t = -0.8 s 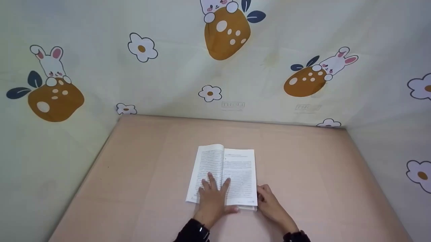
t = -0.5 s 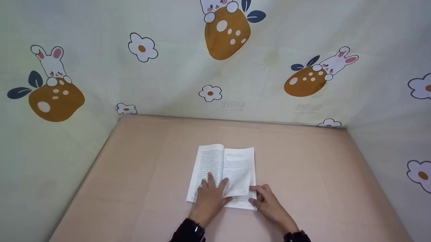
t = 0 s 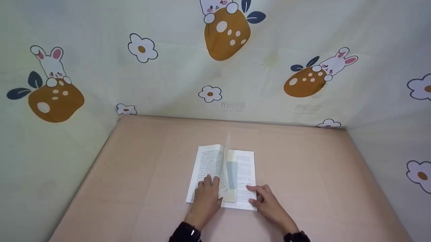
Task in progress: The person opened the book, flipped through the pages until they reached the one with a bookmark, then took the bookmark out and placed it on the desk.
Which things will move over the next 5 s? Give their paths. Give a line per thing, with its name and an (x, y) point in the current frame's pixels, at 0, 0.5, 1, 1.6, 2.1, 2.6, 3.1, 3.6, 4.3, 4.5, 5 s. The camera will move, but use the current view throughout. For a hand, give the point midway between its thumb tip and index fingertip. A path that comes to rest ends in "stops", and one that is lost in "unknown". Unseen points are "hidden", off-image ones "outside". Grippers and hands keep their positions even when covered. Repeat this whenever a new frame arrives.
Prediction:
blue and cream bookmark: (232, 175) (232, 175) (232, 175) (232, 175) (232, 175) (232, 175) (232, 175) (230, 175) (233, 178) (235, 178) (245, 182)
left hand: (217, 190) (209, 196) (201, 196) (207, 183) (216, 191) (219, 187) stops
right hand: (245, 195) (245, 195) (245, 195) (244, 195) (245, 195) (245, 197) (240, 191) (232, 188) (232, 194) (234, 195) (247, 197)

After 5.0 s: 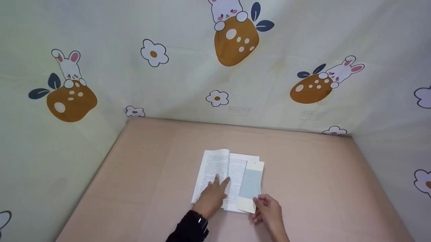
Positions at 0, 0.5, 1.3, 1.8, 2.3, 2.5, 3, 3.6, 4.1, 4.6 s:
paperback book: (228, 182) (228, 182) (228, 182) (228, 182) (228, 182) (228, 182) (228, 182) (228, 182) (228, 180) (237, 178)
blue and cream bookmark: (251, 186) (275, 187) (282, 192) stops
left hand: (224, 189) (225, 189) (225, 190) (225, 190) (225, 190) (225, 190) (225, 190) (225, 191) (223, 190) (218, 178)
right hand: (252, 201) (281, 202) (291, 206) (291, 207) (290, 206) (290, 205) (255, 199) (244, 205) stops

